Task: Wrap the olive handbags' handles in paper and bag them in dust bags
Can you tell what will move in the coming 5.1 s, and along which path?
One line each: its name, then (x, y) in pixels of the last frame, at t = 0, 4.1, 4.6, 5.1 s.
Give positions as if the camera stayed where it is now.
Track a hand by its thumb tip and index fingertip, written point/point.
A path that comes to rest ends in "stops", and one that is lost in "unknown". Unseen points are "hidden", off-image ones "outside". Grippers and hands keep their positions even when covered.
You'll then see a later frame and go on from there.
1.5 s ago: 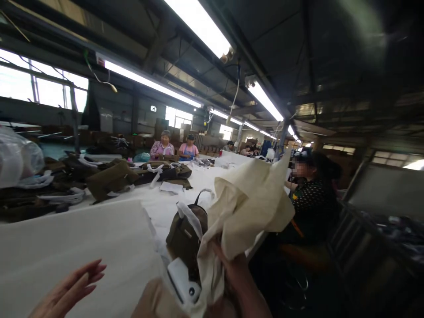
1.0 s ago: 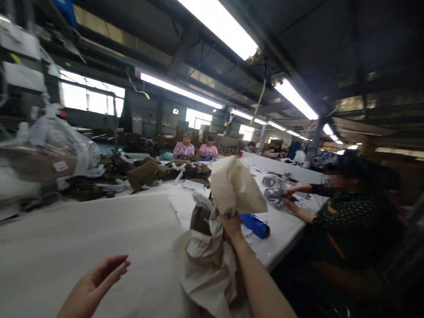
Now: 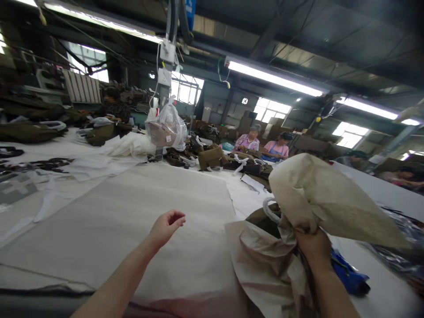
olive handbag with white-wrapped handles: (265, 223) (187, 250) (193, 245) (191, 246)
large beige stuffing paper: (301, 228) (243, 211) (245, 207) (240, 214)
right hand: (292, 224)/(298, 227) (189, 215)/(185, 209) (185, 226)/(179, 218) (171, 228)/(169, 229)

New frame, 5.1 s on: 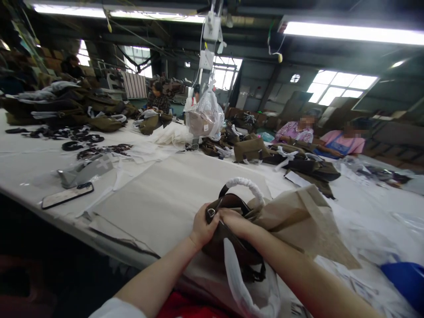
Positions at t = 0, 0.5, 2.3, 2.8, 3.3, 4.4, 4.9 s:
olive handbag with white-wrapped handles: (232, 240) (234, 238) (238, 240) (248, 252) (245, 241) (237, 238) (241, 242)
large beige stuffing paper: (298, 223) (294, 216) (282, 245) (287, 247) (278, 241) (251, 242) (255, 241)
left hand: (218, 213)/(217, 206) (217, 204)/(216, 210) (280, 253)/(284, 216) (265, 231)/(277, 229) (266, 225)/(279, 217) (267, 234)/(259, 234) (257, 223)/(255, 219)
right hand: (212, 218)/(211, 218) (226, 227)/(218, 218) (271, 236)/(266, 234) (272, 250)/(267, 248) (281, 235)/(280, 230) (273, 221)/(271, 226) (264, 234)/(258, 221)

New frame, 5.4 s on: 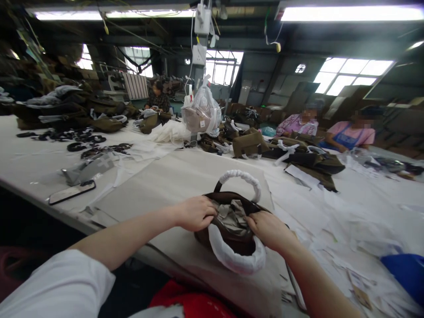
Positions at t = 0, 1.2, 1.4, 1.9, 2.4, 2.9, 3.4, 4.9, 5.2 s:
olive handbag with white-wrapped handles: (231, 230) (234, 230) (234, 228) (221, 238) (229, 237) (228, 236) (226, 236) (223, 229) (224, 228)
large beige stuffing paper: (232, 217) (244, 214) (244, 214) (244, 214) (233, 235) (232, 228) (229, 228) (220, 223) (218, 221)
right hand: (247, 217)/(249, 227) (286, 224)/(285, 221) (282, 224)/(281, 224) (272, 235)/(268, 237) (275, 239)/(270, 238) (273, 238)/(269, 238) (272, 237)/(268, 238) (220, 201)/(220, 206) (219, 202)/(218, 207)

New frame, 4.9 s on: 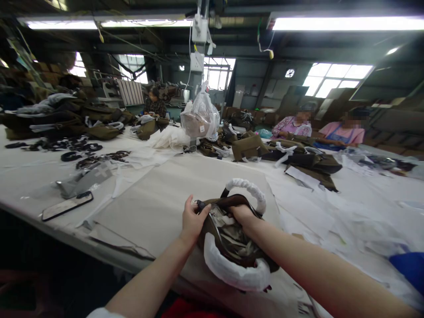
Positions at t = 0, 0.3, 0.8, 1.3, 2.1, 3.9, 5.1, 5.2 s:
olive handbag with white-wrapped handles: (233, 238) (234, 238) (235, 241) (239, 239) (236, 255) (237, 234) (255, 241) (253, 242)
large beige stuffing paper: (230, 233) (228, 231) (220, 234) (240, 230) (240, 230) hidden hidden hidden
left hand: (208, 206)/(194, 196) (214, 206)/(211, 201) (209, 213)/(212, 200) (204, 197)/(196, 182) (285, 255)/(274, 254) (211, 205)/(209, 197) (228, 233)/(226, 214) (228, 224)/(234, 214)
right hand: (227, 209)/(227, 214) (226, 209)/(225, 214) (218, 215)/(218, 219) (284, 211)/(280, 208) (290, 245)/(278, 236) (289, 232)/(280, 225) (328, 272)/(324, 267) (310, 270)/(310, 256)

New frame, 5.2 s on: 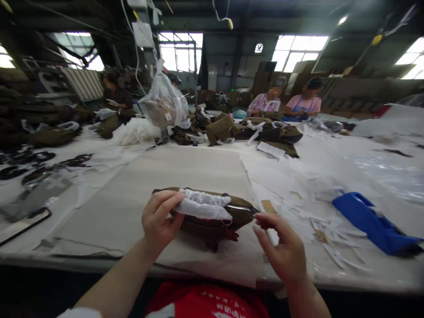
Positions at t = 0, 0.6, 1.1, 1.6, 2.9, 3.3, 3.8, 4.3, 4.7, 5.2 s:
olive handbag with white-wrapped handles: (204, 218) (197, 223) (199, 225) (208, 227) (196, 228) (193, 228) (187, 234) (185, 230) (180, 239) (180, 236)
small white paper strip: hidden hidden hidden hidden (288, 209) (297, 193) (219, 233) (187, 184) (189, 177) (192, 180)
left hand: (182, 208)/(182, 197) (191, 189)/(190, 189) (194, 181)/(193, 192) (212, 211)/(215, 186) (190, 177)/(185, 189) (193, 175)/(187, 187) (191, 171)/(192, 181) (186, 173)/(194, 176) (191, 175)/(197, 185) (190, 179)/(185, 194)
right hand: (257, 228)/(258, 217) (215, 200)/(210, 200) (217, 207)/(225, 208) (215, 206)/(217, 189) (283, 213)/(284, 216) (302, 186)/(300, 185) (213, 231)/(203, 232) (190, 206)/(179, 201) (197, 184)/(197, 190) (193, 178)/(202, 183)

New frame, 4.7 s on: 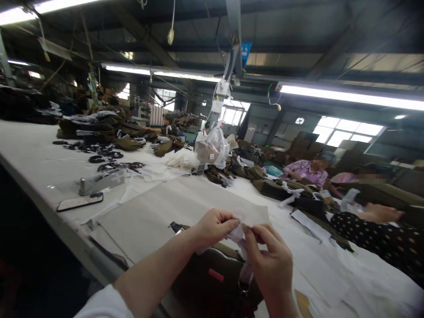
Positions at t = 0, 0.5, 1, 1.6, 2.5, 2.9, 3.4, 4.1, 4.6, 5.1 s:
olive handbag with white-wrapped handles: (215, 281) (214, 278) (215, 279) (217, 282) (216, 278) (219, 280) (226, 287) (231, 288) (238, 265) (237, 263)
small white paper strip: (238, 221) (238, 225) (232, 237) (240, 229) (252, 228) (244, 217) (242, 223) (242, 233) (227, 208) (233, 216)
left hand: (244, 221)/(240, 231) (239, 223)/(229, 235) (240, 226)/(230, 238) (241, 229)/(228, 244) (251, 234)/(248, 245) (244, 231)/(247, 235) (243, 244)/(241, 247) (244, 247)/(244, 247) (240, 216)/(246, 209) (239, 233)/(235, 211)
right hand: (246, 231)/(243, 237) (239, 223)/(242, 231) (238, 226)/(231, 227) (241, 221)/(242, 236) (254, 217)/(253, 226) (247, 227)/(244, 219) (253, 242)/(257, 227) (258, 253)/(261, 237) (273, 298)/(266, 286) outside

